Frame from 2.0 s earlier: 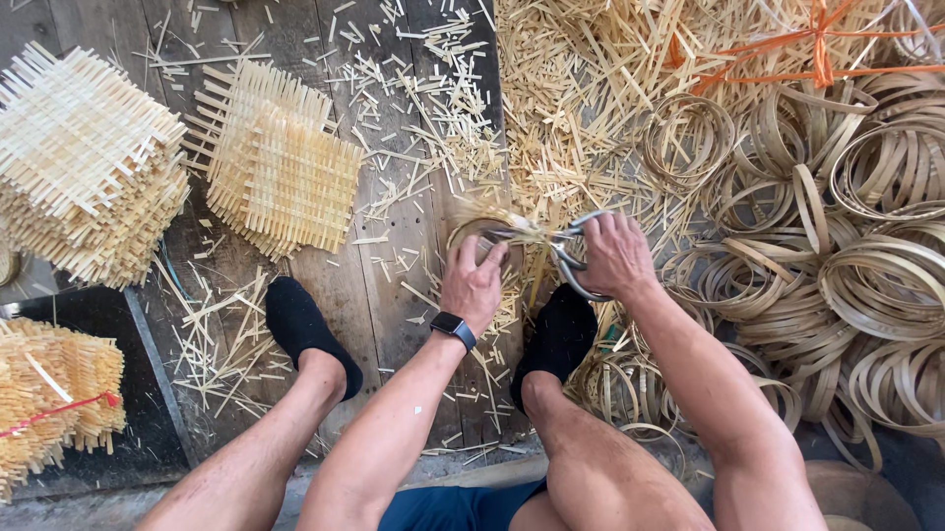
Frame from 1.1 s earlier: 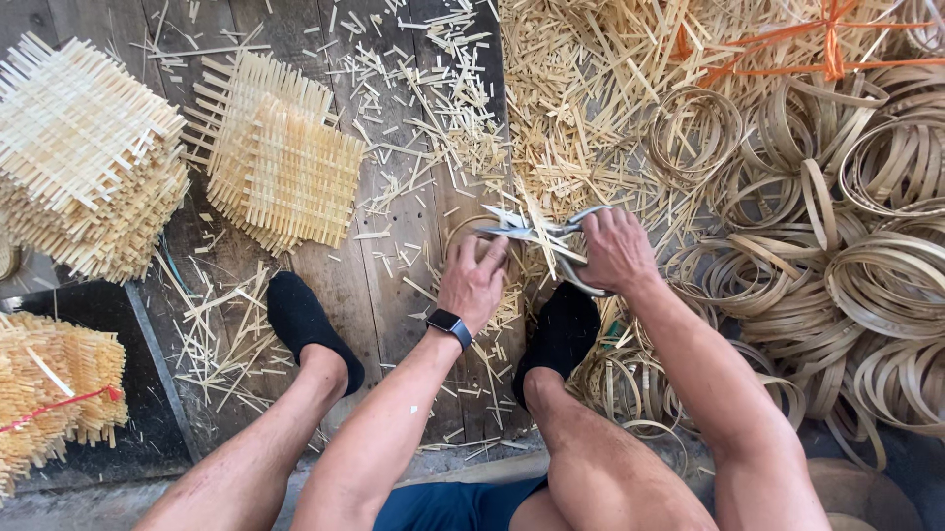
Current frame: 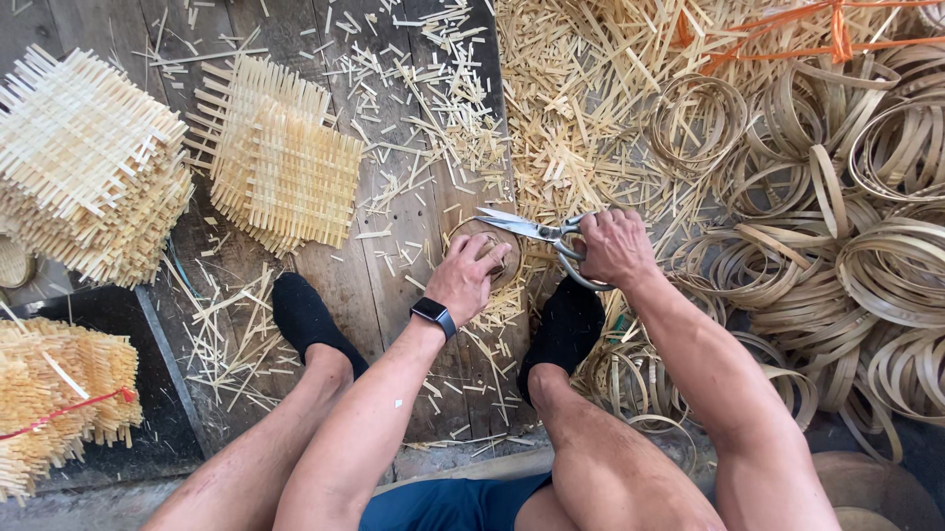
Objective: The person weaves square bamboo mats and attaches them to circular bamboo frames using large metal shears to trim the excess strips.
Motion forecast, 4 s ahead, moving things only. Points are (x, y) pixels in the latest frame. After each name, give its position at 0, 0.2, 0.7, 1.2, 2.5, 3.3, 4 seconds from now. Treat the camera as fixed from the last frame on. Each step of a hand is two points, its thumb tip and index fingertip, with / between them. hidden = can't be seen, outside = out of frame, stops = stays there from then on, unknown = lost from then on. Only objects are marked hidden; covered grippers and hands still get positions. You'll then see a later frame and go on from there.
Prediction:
large metal shears: (549, 235) (577, 203) (589, 184) stops
round wooden mold with block handle: (484, 252) (484, 249) (494, 264) (491, 261) (502, 269) (525, 257) (474, 241)
round woven bamboo tray: (483, 251) (482, 249) (494, 263) (493, 266) (486, 254) outside hidden
left hand: (483, 276)/(506, 246) (483, 276)/(507, 243) (483, 224)/(480, 223) (472, 223)/(467, 229) (487, 251)/(479, 236) (362, 59)/(376, 58) (331, 201)/(303, 235)
right hand: (579, 243)/(598, 233) (597, 232)/(624, 222) (521, 249)/(520, 247) (521, 253)/(520, 254) (493, 264)/(508, 260) (546, 250)/(532, 253) (503, 250)/(498, 256)

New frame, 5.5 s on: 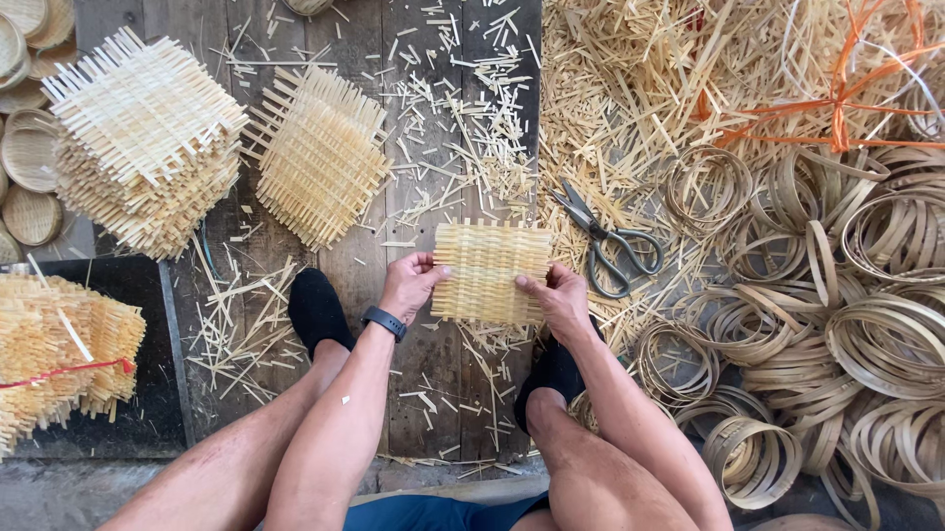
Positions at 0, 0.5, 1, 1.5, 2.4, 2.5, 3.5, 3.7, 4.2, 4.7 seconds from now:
woven bamboo mat: (490, 273) (489, 272) (486, 267) (485, 264) (516, 290) stops
bamboo ring frame: hidden hidden hidden hidden (760, 202) (742, 215) (537, 372) (520, 293) (519, 291) (512, 281)
left hand: (449, 269)/(443, 260) (451, 272)/(439, 257) (452, 271)/(437, 252) (455, 271)/(442, 248) (441, 232)/(431, 217) (564, 296)/(567, 261) (457, 230)/(479, 304) (476, 234)/(501, 272) (487, 233)/(491, 256) (475, 231)/(467, 250)
right hand: (520, 279)/(525, 266) (519, 276)/(526, 272) (527, 276)/(528, 269) (529, 273)/(534, 265) (732, 240)/(724, 244) (664, 294)/(656, 283) (512, 322)/(513, 318) (521, 281)/(527, 267) (579, 246)/(558, 278) (550, 244)/(557, 275)

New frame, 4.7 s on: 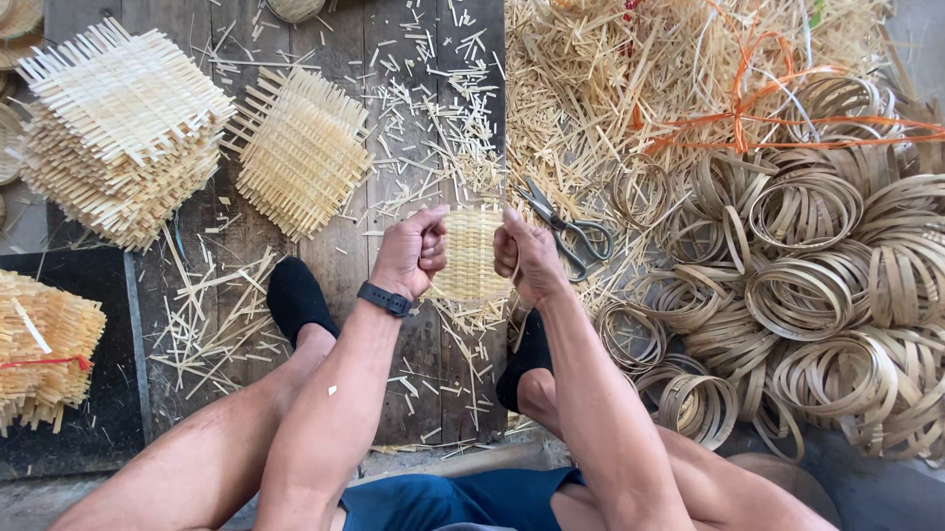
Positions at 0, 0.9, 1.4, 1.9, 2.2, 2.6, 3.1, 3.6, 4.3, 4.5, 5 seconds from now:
large metal shears: (558, 224) (558, 224) (558, 224) (558, 224) (558, 224) (558, 224) (558, 224) (558, 224) (565, 220) (559, 227) (576, 266)
round wooden mold with block handle: hidden hidden hidden hidden hidden hidden hidden hidden (465, 233) (468, 243) (483, 210)
woven bamboo mat: (470, 257) (470, 257) (470, 257) (470, 257) (470, 257) (492, 251) (485, 243) (480, 243) (488, 247) (493, 250) (503, 209)
bamboo ring frame: (470, 254) (466, 246) (471, 245) (472, 242) (476, 248) (489, 250) (480, 245) (475, 245) (466, 236) (467, 244) (479, 212)
left hand: (434, 209)/(428, 228) (429, 244)/(424, 237) (437, 233)/(433, 228) (440, 226)/(433, 225) (443, 229)/(439, 225) (497, 214)/(497, 213) (487, 211)/(482, 210) (483, 205)/(481, 202) (469, 276)/(485, 261) (472, 266)/(490, 228) (493, 225)/(500, 184)
right hand: (502, 218)/(509, 247) (501, 245)/(506, 241) (505, 244)/(510, 239) (505, 244)/(513, 237) (514, 242)/(518, 244) (472, 274)/(465, 288) (508, 229)/(518, 226) (511, 221)/(516, 226) (574, 264)/(587, 245) (575, 265)/(590, 240) (561, 286)/(579, 290)

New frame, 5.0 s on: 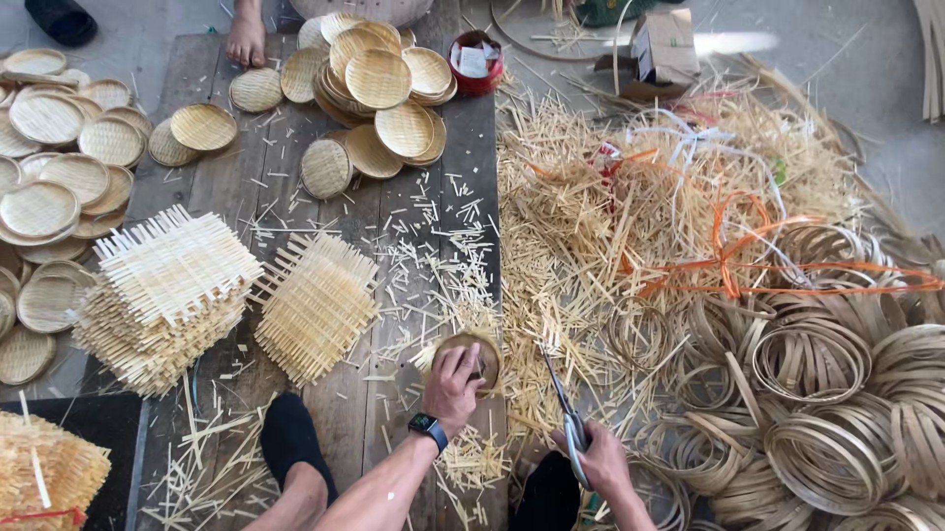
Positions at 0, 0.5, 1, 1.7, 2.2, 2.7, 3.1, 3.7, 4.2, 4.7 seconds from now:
large metal shears: (570, 417) (550, 429) (552, 413) (542, 398) (546, 398) (550, 399) (547, 404) (529, 398) stops
round wooden mold with block handle: (467, 363) (475, 372) (478, 383) (475, 388) (472, 386) (474, 383) (476, 395) (468, 393) stops
woven bamboo mat: (462, 364) (472, 373) (476, 383) (471, 383) (471, 381) (474, 378) (476, 393) stops
bamboo ring frame: (464, 364) (474, 373) (476, 383) (472, 386) (471, 384) (474, 381) (476, 393) stops
left hand: (479, 376)/(480, 338) (492, 389)/(471, 363) (496, 403)/(484, 374) (488, 404)/(480, 370) (471, 407)/(480, 377) (479, 409)/(486, 380) (471, 411)/(478, 375) (478, 410)/(489, 387) (464, 419)/(487, 389) (472, 420)/(491, 390)
right hand: (556, 440)/(578, 444) (539, 452)/(566, 433) (559, 437)/(583, 424) (571, 415)/(578, 406) (570, 417)/(580, 411) (564, 417)/(582, 408) (567, 420)/(582, 414) (539, 419)/(563, 397) (540, 431)/(562, 409) (539, 424)/(565, 404)

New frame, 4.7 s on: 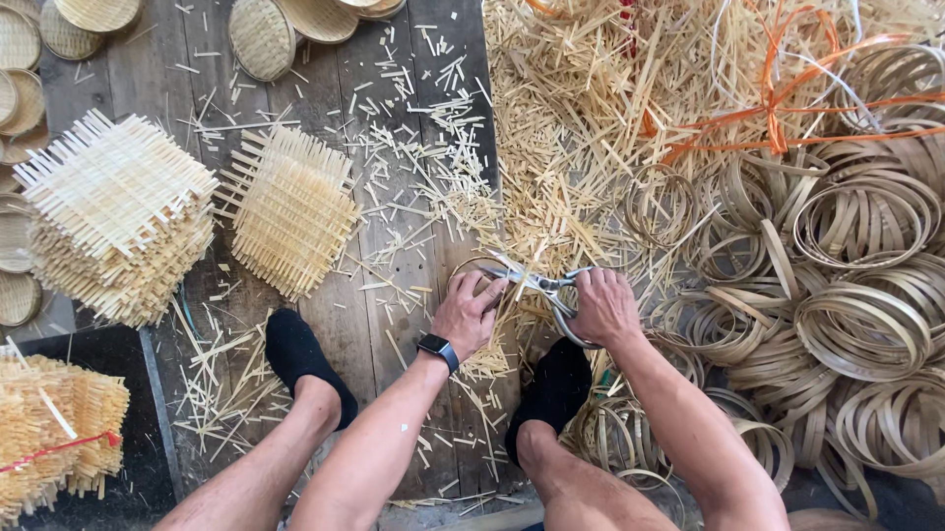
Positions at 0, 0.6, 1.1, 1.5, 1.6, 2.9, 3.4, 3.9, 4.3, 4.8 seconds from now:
large metal shears: (543, 286) (611, 277) stops
round wooden mold with block handle: (481, 285) (490, 302) (500, 312) (502, 298) (500, 300) (516, 316) (536, 302) (508, 298) (497, 295) (479, 294)
woven bamboo mat: (481, 285) (489, 308) (500, 318) (498, 307) (496, 309) (498, 312) (416, 267) outside stops
bamboo ring frame: (481, 285) (489, 308) (500, 318) (498, 307) (496, 309) (498, 312) (416, 267) outside stops
left hand: (489, 311)/(506, 280) (477, 269)/(466, 267) (485, 275)/(485, 272) (475, 295)/(484, 297) (480, 309)/(485, 311) (502, 279)/(506, 276) (384, 218)/(396, 234) (473, 284)/(486, 303) (364, 270)/(310, 230) (296, 261)/(299, 245)
right hand: (561, 307)/(589, 284) (557, 299)/(569, 279) (522, 293)/(521, 299) (530, 308)/(533, 313) (530, 307)/(534, 312) (517, 312)/(516, 314) (562, 303)/(545, 308) (545, 296)/(524, 285) (520, 304)/(516, 307) (508, 303)/(508, 300)

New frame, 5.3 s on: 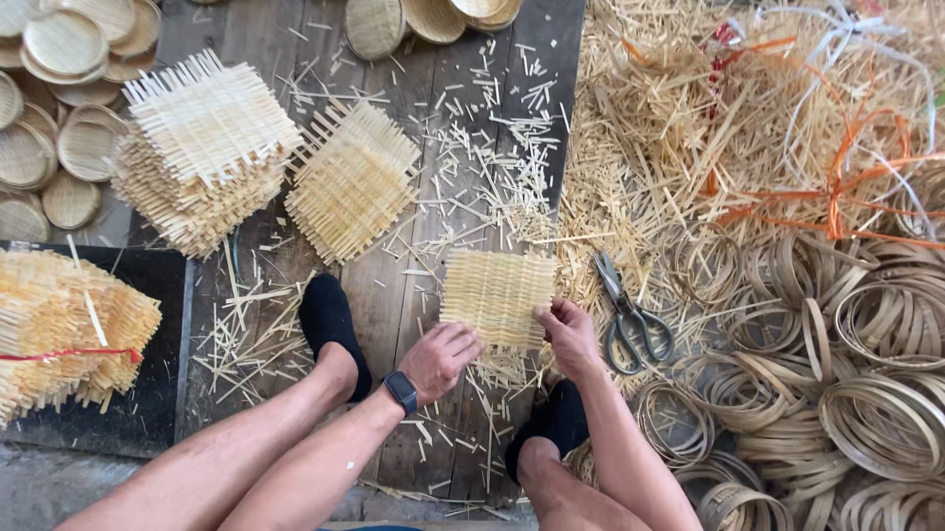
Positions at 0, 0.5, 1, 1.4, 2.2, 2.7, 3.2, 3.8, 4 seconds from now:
woven bamboo mat: (498, 298) (493, 298) (506, 297) (526, 318) stops
bamboo ring frame: hidden hidden hidden (727, 280) (633, 339) (627, 378) (616, 429) (588, 392) (592, 333)
left hand: (465, 357)/(487, 340) (460, 301)/(455, 290) (462, 301)/(457, 286) (447, 293)/(421, 279) (611, 273)/(619, 282) (578, 337)/(601, 342) (586, 273)/(603, 346) (539, 263)/(576, 324) (521, 255)/(559, 302)
right hand: (543, 304)/(537, 303) (529, 311)/(530, 307) (529, 310)/(535, 309) (687, 300)/(707, 292) (628, 414)/(633, 390) (665, 331)/(673, 319) (603, 376)/(595, 344) (579, 346)/(580, 347) (574, 364)/(574, 367)

